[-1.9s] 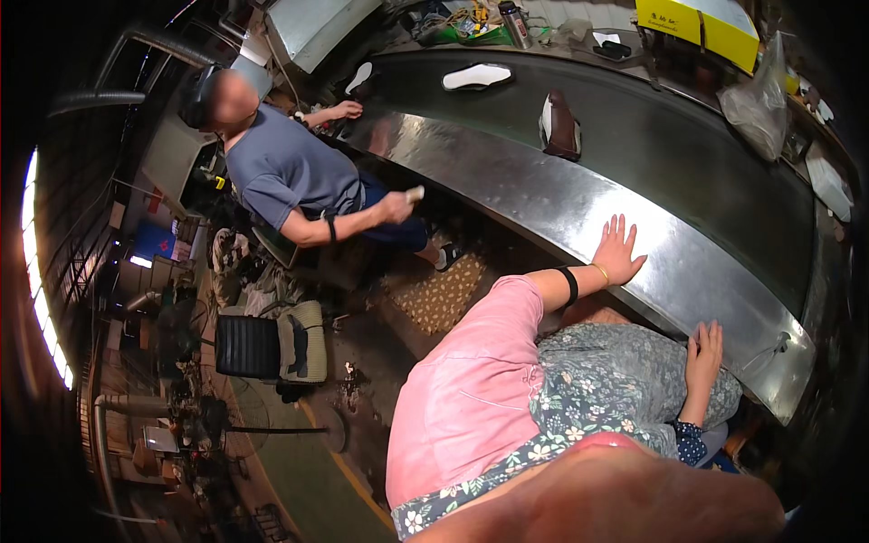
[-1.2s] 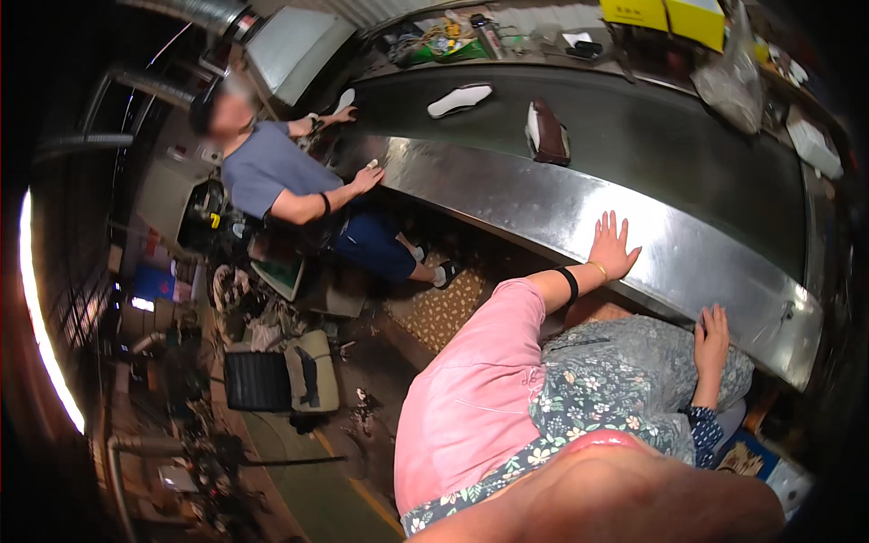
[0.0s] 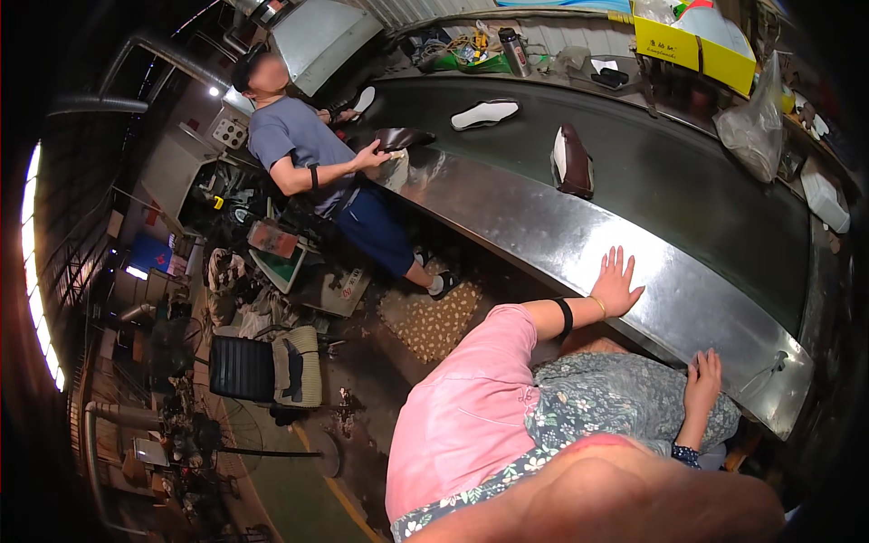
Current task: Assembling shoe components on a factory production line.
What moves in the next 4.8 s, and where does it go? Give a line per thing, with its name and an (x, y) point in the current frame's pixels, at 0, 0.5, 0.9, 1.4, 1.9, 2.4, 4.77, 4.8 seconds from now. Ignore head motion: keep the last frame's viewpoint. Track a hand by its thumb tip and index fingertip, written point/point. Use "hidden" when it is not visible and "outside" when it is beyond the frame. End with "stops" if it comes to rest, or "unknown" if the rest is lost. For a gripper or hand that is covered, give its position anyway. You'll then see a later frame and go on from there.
brown leather shoe on a last with white insole: (572, 162) (572, 162) (572, 162) (572, 162) (572, 162) (642, 168) (692, 447) (695, 448)
right hand: (695, 370)/(703, 354) (696, 370)/(704, 356) (696, 370)/(704, 355) (696, 368)/(704, 355) (702, 407)/(710, 396) (692, 428)/(698, 415) (688, 449)/(690, 438) (692, 448)/(695, 434)

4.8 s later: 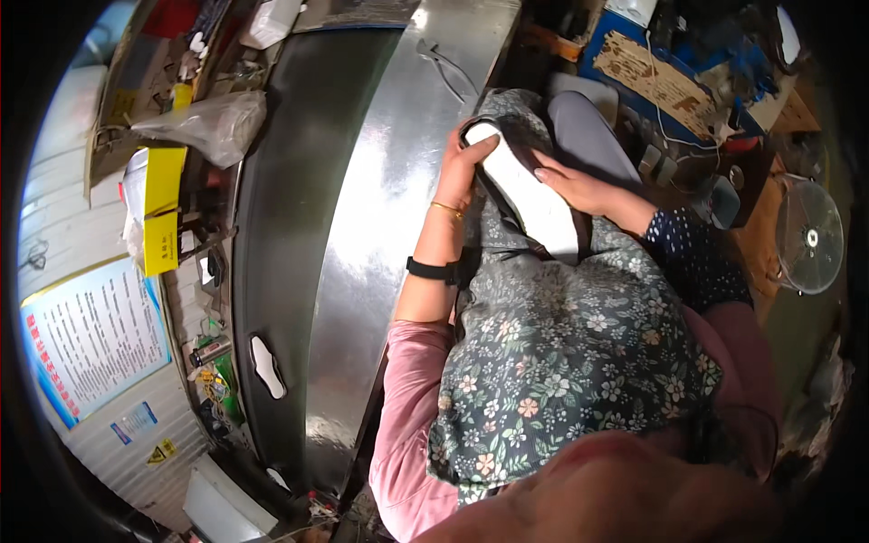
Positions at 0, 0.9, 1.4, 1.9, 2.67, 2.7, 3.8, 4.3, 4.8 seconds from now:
brown leather shoe on a last with white insole: (525, 193) (498, 166) (380, 182) (366, 186) (366, 186) (366, 186) hidden hidden outside
brown leather shoe on a last with white insole: hidden hidden hidden hidden (527, 195) (522, 179) outside stops
left hand: (489, 135)/(487, 123) (507, 180)/(472, 152) (438, 245)/(397, 213) (474, 192)/(463, 167) (439, 202)/(412, 176) (417, 199)/(388, 182) (448, 203)/(434, 181) (434, 205)/(429, 191) (470, 186)/(461, 160)
right hand: (538, 172)/(526, 160) (521, 154)/(514, 133) outside unknown

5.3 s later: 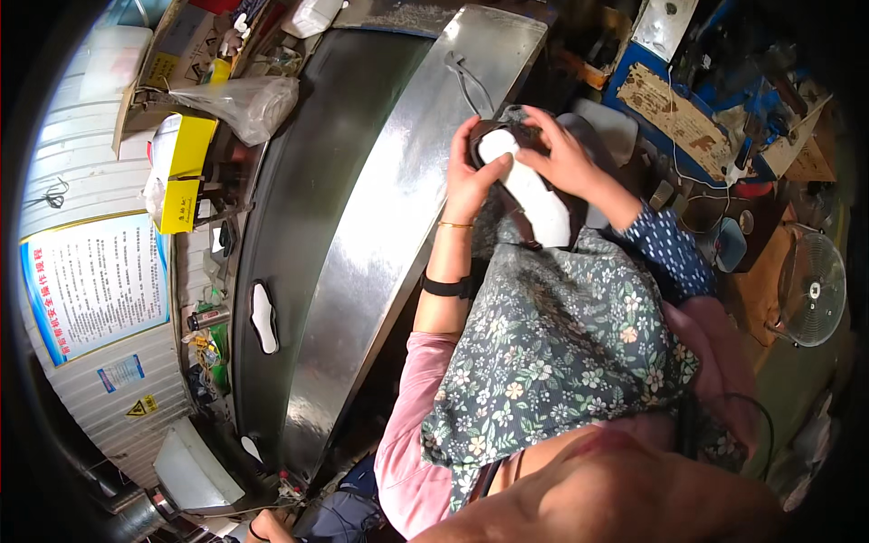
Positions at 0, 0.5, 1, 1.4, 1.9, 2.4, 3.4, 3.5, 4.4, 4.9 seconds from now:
brown leather shoe on a last with white insole: (524, 187) (541, 186) (548, 188) (546, 181) (539, 199) (530, 182) (535, 194) (532, 201) (532, 194) (486, 198)
left hand: (508, 160)/(477, 118) (525, 162)/(498, 122) (529, 152)/(493, 121) (524, 147)/(490, 116) (514, 158)/(498, 135) (479, 149)/(504, 138) (468, 119)/(495, 127) (466, 129)/(483, 142) (493, 142)/(488, 128) (465, 187)/(427, 187)
right hand: (517, 159)/(522, 113) (546, 167)/(537, 145) (512, 140)/(498, 123) (539, 161)/(535, 138) (533, 166)/(545, 168) (536, 172)/(540, 140) (488, 111)/(490, 111) (476, 118)/(485, 122) (494, 132)/(478, 134) (531, 234)/(482, 193)

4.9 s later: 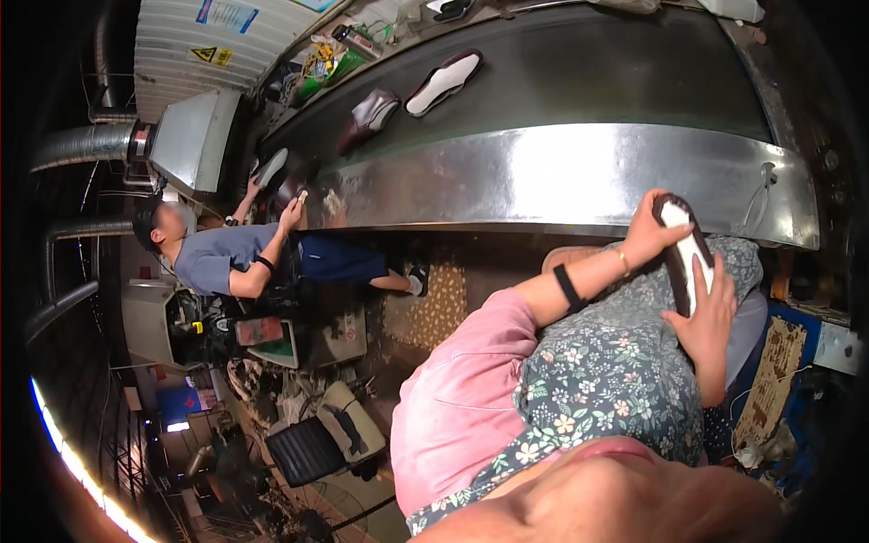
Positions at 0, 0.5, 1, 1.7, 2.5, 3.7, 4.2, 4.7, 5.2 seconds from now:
brown leather shoe on a last with white insole: (686, 255) (727, 234) (715, 193) (736, 216) hidden hidden hidden hidden hidden
brown leather shoe on a last with white insole: (444, 83) (444, 83) (444, 83) (444, 83) (444, 83) (444, 83) (444, 83) (444, 83) (480, 83)
left hand: (687, 232)/(666, 193) (615, 197)/(600, 168) (607, 203)/(585, 167) (619, 214)/(597, 176) (578, 189)/(560, 159) (593, 149)/(585, 136) (732, 120)/(750, 122) (589, 96)/(581, 75) (520, 79)/(506, 66)
right hand: (677, 314)/(698, 256) (739, 255)/(750, 226) (738, 221)/(747, 202) (743, 245)/(760, 221) unknown

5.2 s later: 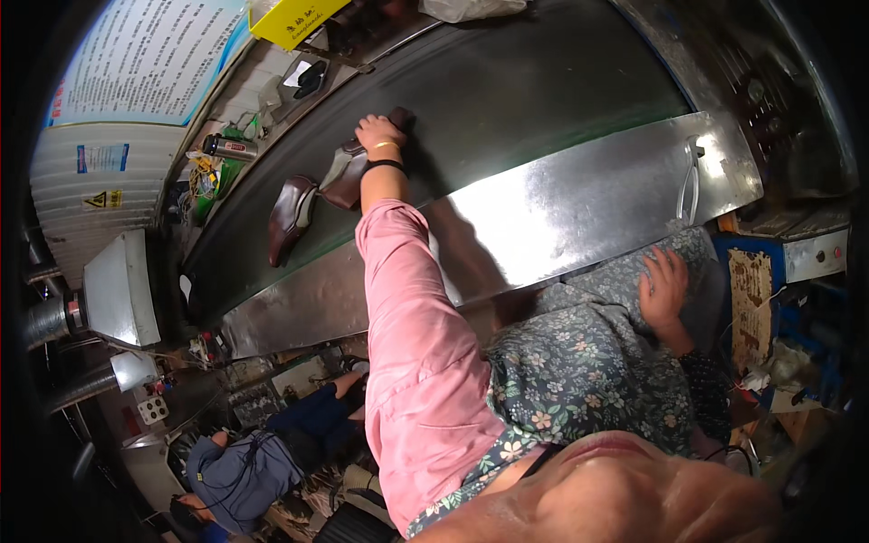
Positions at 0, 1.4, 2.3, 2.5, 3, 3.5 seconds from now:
brown leather shoe on a last with white insole: (361, 160) (672, 315) (650, 313) (649, 314) (659, 313) (654, 280)
left hand: (401, 131)/(383, 122) (690, 274)/(689, 221) (663, 266)/(668, 231) (666, 273)/(668, 237) (674, 269)/(677, 233) (642, 224)/(642, 221)
right hand: (647, 276)/(650, 259) (694, 252)/(692, 228) (679, 277)/(653, 278) (666, 287)/(656, 293) (677, 306)/(666, 293) (658, 279)/(670, 260)

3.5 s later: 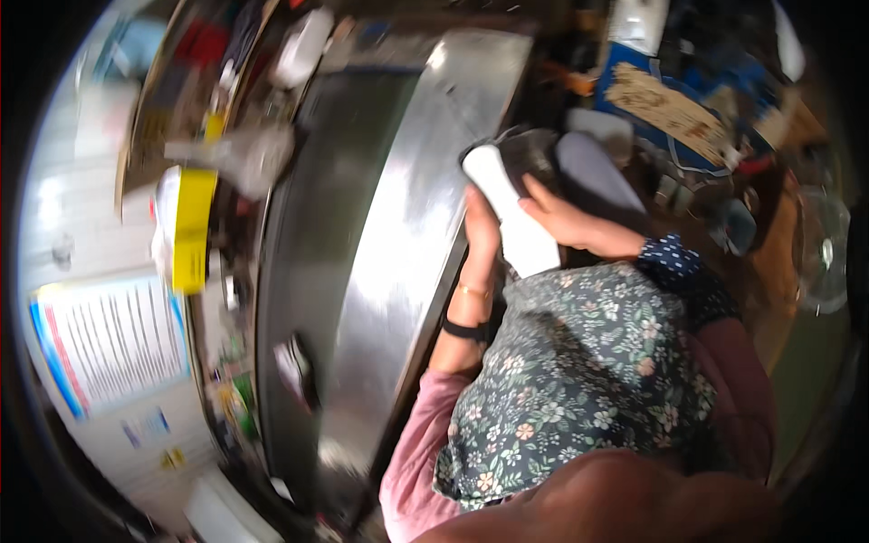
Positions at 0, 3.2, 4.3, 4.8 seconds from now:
brown leather shoe on a last with white insole: hidden hidden (527, 202) (474, 60)
brown leather shoe on a last with white insole: (512, 210) (407, 237) (394, 228) (406, 244)
left hand: (468, 185)/(478, 179) (509, 211)/(501, 197) (439, 232)/(414, 216) (405, 217)/(357, 233)

